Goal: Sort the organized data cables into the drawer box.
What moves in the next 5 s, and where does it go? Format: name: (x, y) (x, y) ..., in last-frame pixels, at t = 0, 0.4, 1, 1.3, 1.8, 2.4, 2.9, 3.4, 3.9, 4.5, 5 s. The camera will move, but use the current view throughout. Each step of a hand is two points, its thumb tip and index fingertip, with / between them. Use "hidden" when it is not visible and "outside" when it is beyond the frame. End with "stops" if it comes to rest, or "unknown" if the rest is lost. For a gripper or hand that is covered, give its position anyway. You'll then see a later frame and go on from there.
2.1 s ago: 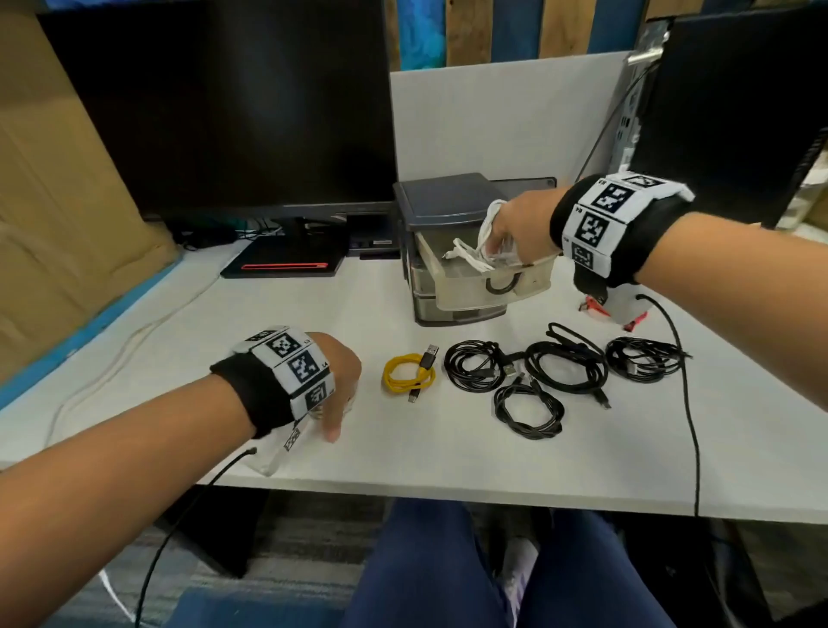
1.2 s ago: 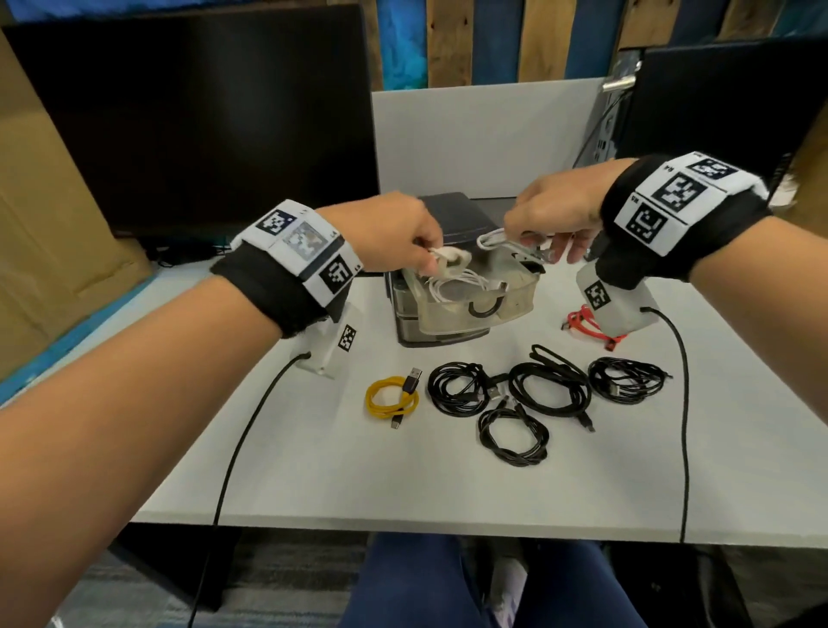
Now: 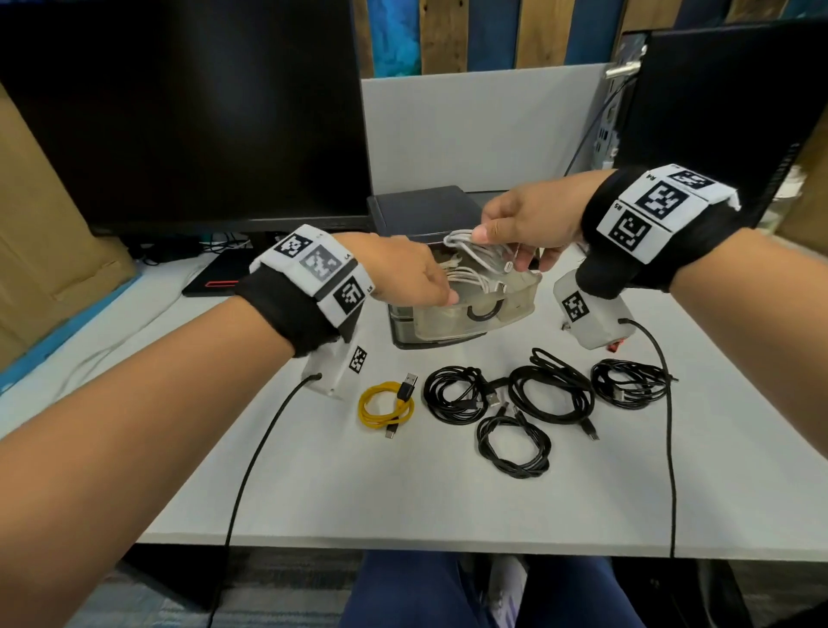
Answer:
coiled white cable: (475, 249) (469, 268) (465, 261) (462, 266) (448, 261) hidden hidden hidden hidden hidden hidden
translucent top drawer: (476, 303) (476, 304) (479, 301) (481, 301) (458, 279) (444, 262) (449, 267) stops
translucent middle drawer: hidden hidden hidden hidden (444, 299) (444, 299) (444, 299) (445, 303) (422, 294) (450, 320) (474, 349)
coiled black cable: (455, 394) (455, 394) (455, 394) (455, 394) (455, 394) (455, 394) (455, 394) (454, 411) (442, 340) (420, 258) (464, 316)
left hand: (454, 296)/(452, 297) (467, 311)/(448, 324) (456, 311)/(448, 320) (453, 313)/(432, 321) (441, 277)/(438, 234) (425, 253)/(408, 230) (455, 361)/(451, 339) (443, 418)/(436, 408) (443, 339)/(436, 338) (427, 280)/(419, 270) (454, 319)/(457, 306)
right hand: (467, 235)/(483, 252) (452, 254)/(482, 261) (461, 241)/(464, 244) (473, 253)/(473, 255) (453, 223)/(459, 213) (474, 247)/(464, 234) (499, 361)/(500, 363) (493, 335)/(463, 308) (469, 319)/(456, 306) (488, 317)/(471, 332) (503, 344)/(497, 339)

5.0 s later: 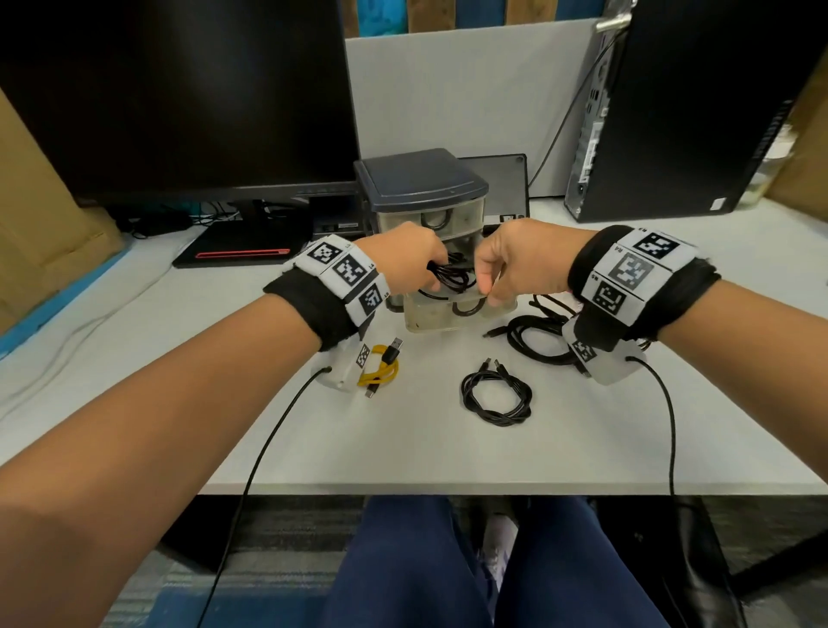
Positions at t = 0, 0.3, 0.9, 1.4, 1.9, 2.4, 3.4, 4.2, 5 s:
coiled black cable: (450, 276) (452, 275) (444, 276) (433, 276) (433, 276) hidden hidden hidden hidden
small twisted black cable coil: (495, 395) (495, 395) (495, 395) (490, 405) (495, 250) (449, 275) hidden hidden hidden
large thick black cable coil: (538, 337) (538, 337) (555, 340) (538, 346) (550, 318) (536, 190) (464, 266) (444, 263) (440, 265)
left hand: (441, 279)/(445, 267) (443, 279)/(426, 275) (460, 250)/(449, 262) (471, 422)/(469, 410) (490, 249)/(475, 256) (437, 282)/(437, 282) (443, 260)/(456, 255) (418, 289)/(398, 265) (410, 268)/(407, 269)
right hand: (488, 301)/(482, 296) (485, 297)/(481, 296) (510, 316)/(528, 313) (548, 377)/(557, 360) (561, 307)/(576, 313) (554, 223)/(560, 231) (487, 276)/(475, 265) (471, 282)/(469, 265) (456, 269)/(468, 268)

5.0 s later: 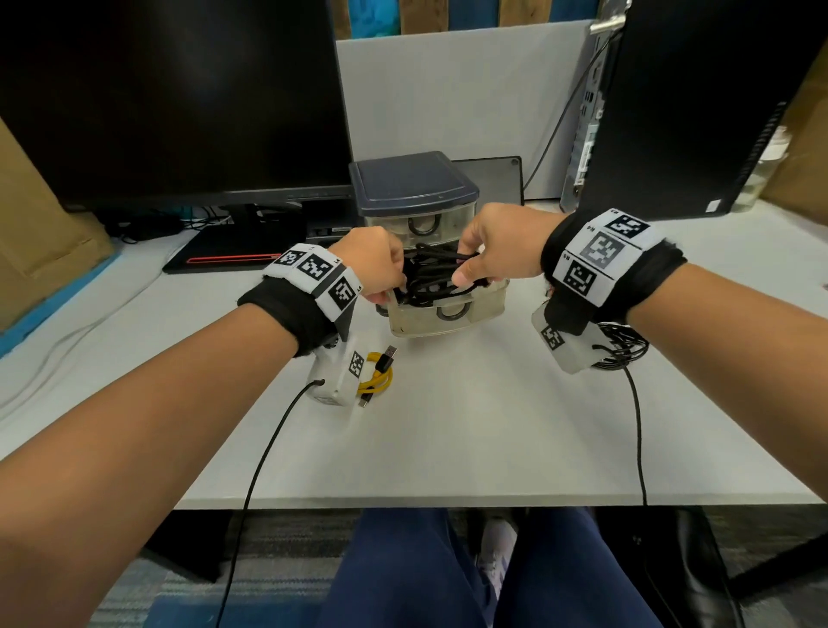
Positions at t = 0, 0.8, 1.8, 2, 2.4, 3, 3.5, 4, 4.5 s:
translucent middle drawer: (448, 308) (449, 312) (425, 266) (420, 264) (415, 262) (412, 270) (409, 261) (426, 267) (426, 267)
left hand: (404, 274)/(400, 275) (450, 322)/(426, 284) (411, 254)/(390, 254) (400, 248)/(381, 232) (391, 231)/(386, 193) (400, 214)/(387, 196) (394, 232)/(389, 192) (396, 253)/(388, 192) (370, 259)/(376, 198)
right hand: (450, 276)/(463, 274) (452, 297)/(471, 292) (448, 253)/(456, 252) (444, 245)/(452, 248) (453, 243)/(450, 248) (450, 262)/(442, 262) (431, 245)/(450, 233) (448, 287)/(443, 294) (451, 314)/(431, 304)

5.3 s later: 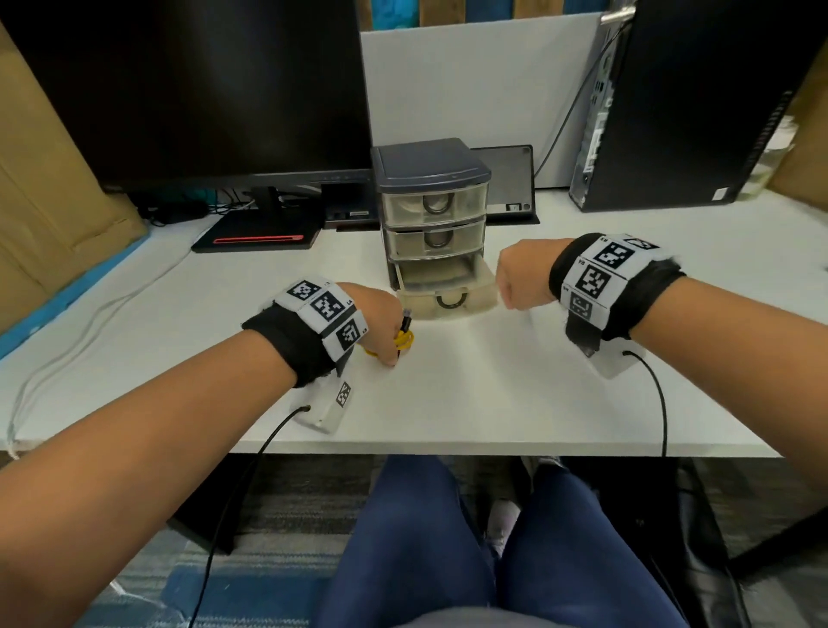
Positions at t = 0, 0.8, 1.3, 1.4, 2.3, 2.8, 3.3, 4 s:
thin black cable coil: hidden (591, 286) (481, 252) (470, 260) (445, 269) (449, 253) stops
coiled yellow cable: (401, 339) (458, 240) (440, 280) (437, 282) hidden hidden (439, 297) (438, 301)
coiled red cable: (584, 254) (584, 254) (584, 254) (584, 254) (584, 254) (569, 263) (557, 271) (468, 268)
left hand: (398, 357)/(377, 345) (465, 260)/(448, 259) (442, 286)/(427, 297) (446, 296)/(432, 300) (446, 307)/(435, 296) (446, 299)/(443, 301) (460, 322)/(438, 311) (437, 309)/(424, 310)
right hand: (511, 295)/(511, 298) (573, 295)/(582, 291) (478, 256)/(477, 258) (466, 262)/(465, 262) (441, 259)/(442, 272) (494, 234)/(490, 248) (557, 286)/(562, 278) (456, 280)/(463, 264)

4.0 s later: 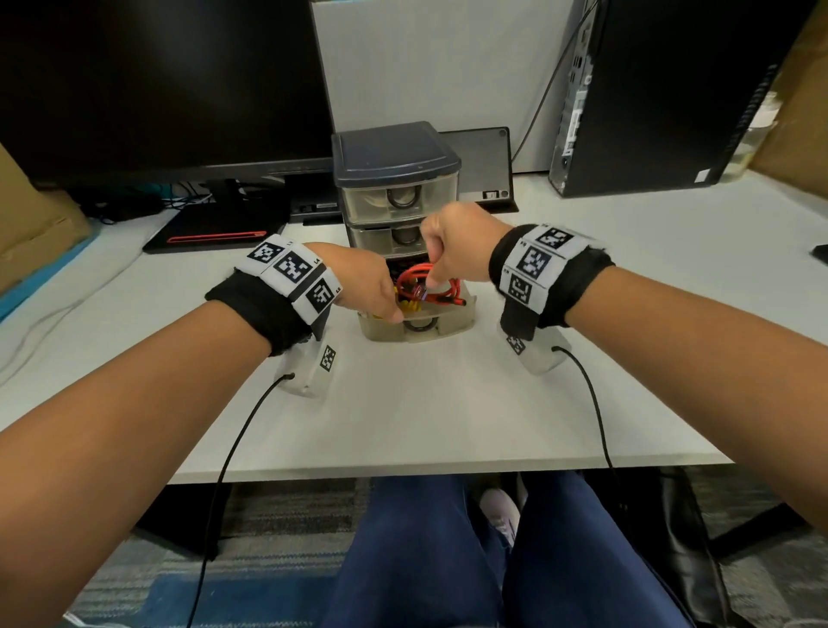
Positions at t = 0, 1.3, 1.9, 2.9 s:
translucent bottom drawer: (419, 317) (421, 317) (414, 314) (409, 258)
left hand: (407, 314)/(395, 314) (402, 327)/(394, 325) (404, 319)/(392, 204) (382, 259)/(369, 169)
right hand: (427, 282)/(435, 264) (428, 297)/(438, 301) (431, 317)/(418, 281) (443, 272)/(435, 258)

